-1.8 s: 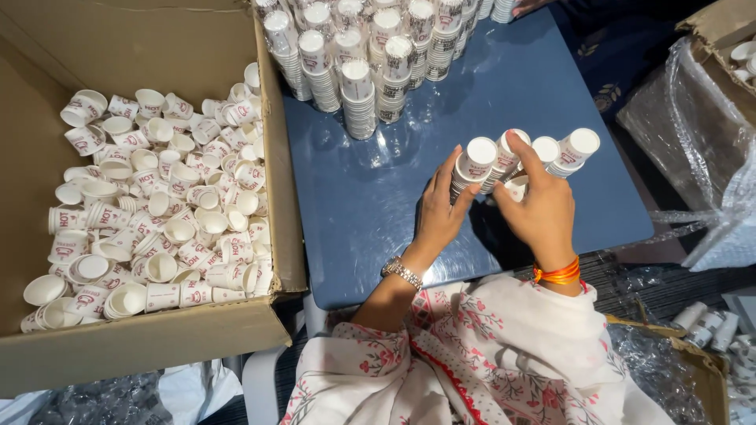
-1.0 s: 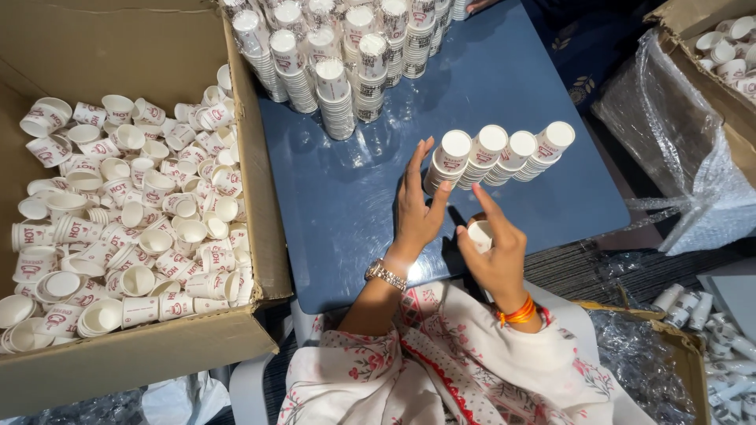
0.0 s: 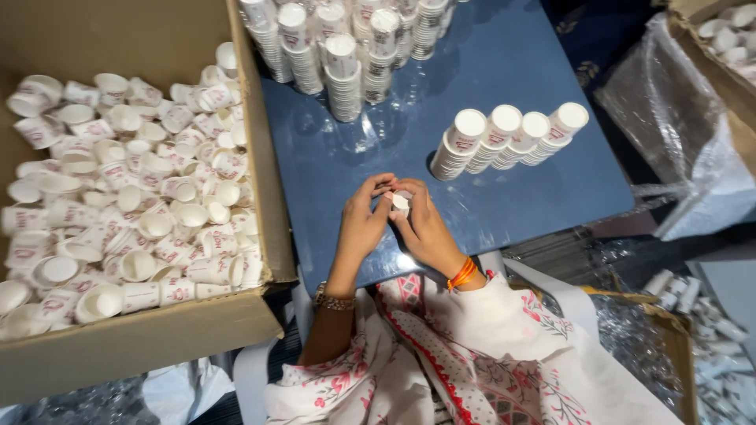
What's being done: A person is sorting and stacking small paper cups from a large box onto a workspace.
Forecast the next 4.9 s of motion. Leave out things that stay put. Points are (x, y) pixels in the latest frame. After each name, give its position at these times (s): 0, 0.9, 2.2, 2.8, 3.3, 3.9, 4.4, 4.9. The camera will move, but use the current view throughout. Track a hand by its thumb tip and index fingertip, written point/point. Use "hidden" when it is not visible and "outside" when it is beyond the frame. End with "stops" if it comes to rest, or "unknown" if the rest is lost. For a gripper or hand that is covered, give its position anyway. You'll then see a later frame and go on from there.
short stack of white paper cups: (399, 203) (598, 101) (560, 110) stops
left hand: (389, 194)/(390, 177) (407, 196)/(406, 182) (411, 202)/(411, 187) (189, 157)/(168, 127) (229, 175)/(233, 140) (271, 177)/(236, 142) (234, 139)/(232, 124) (283, 159)/(286, 125)
right hand: (395, 213)/(399, 187) (586, 105)/(622, 85) (440, 216)/(446, 211) (233, 215)/(221, 197) (243, 214)/(242, 215) (234, 209)/(232, 210) (244, 216)/(252, 217) (322, 149)/(309, 106)

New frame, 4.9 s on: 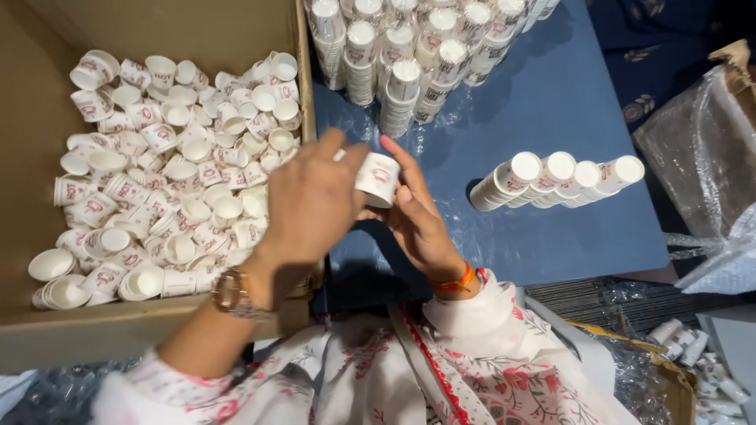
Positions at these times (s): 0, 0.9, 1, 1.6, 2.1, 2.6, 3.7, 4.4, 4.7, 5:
white paper cup with red print: (377, 179) (426, 218) (431, 218) (427, 214) (413, 214) (406, 211) (407, 223) (403, 213) (403, 213) hidden
white paper cup with red print: hidden hidden hidden hidden hidden hidden hidden (381, 36) (433, 191) (409, 208)
left hand: (356, 188)/(365, 157) (408, 178)/(403, 171) (404, 183)/(400, 175) (439, 219)/(439, 198) (269, 95)/(249, 56) (166, 179)/(158, 171) (262, 108)/(266, 95) outside/(372, 27) (410, 148)/(398, 155) (312, 71)/(305, 72)
right hand: (401, 188)/(388, 141) (418, 235)/(427, 208) (421, 230)/(436, 201) (417, 230)/(430, 198) (401, 228)/(411, 201) (399, 226)/(410, 199) (395, 228)/(409, 202) (400, 201)/(446, 156) (411, 200)/(436, 167) (395, 216)/(403, 188)

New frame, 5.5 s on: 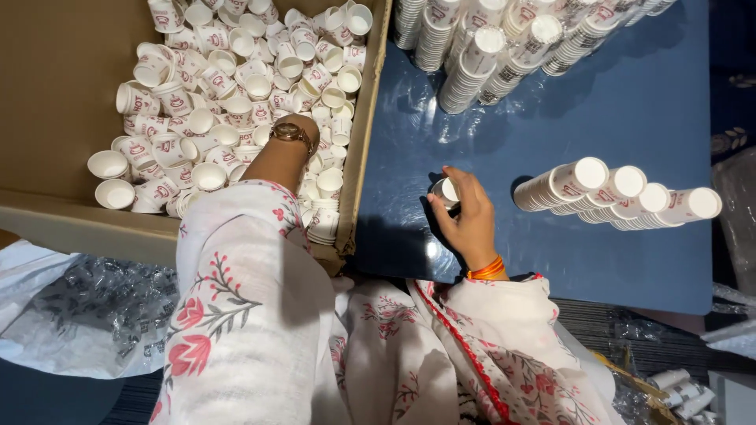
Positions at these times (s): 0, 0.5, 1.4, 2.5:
white paper cup with red print: hidden (359, 89) (459, 181) hidden
left hand: (305, 145)/(303, 132) (344, 65)/(349, 57) (320, 73)/(319, 60) (463, 201)/(458, 174)
right hand: (429, 194)/(447, 169) (457, 192)/(486, 147) (437, 176)/(463, 159) (439, 181)/(453, 188)

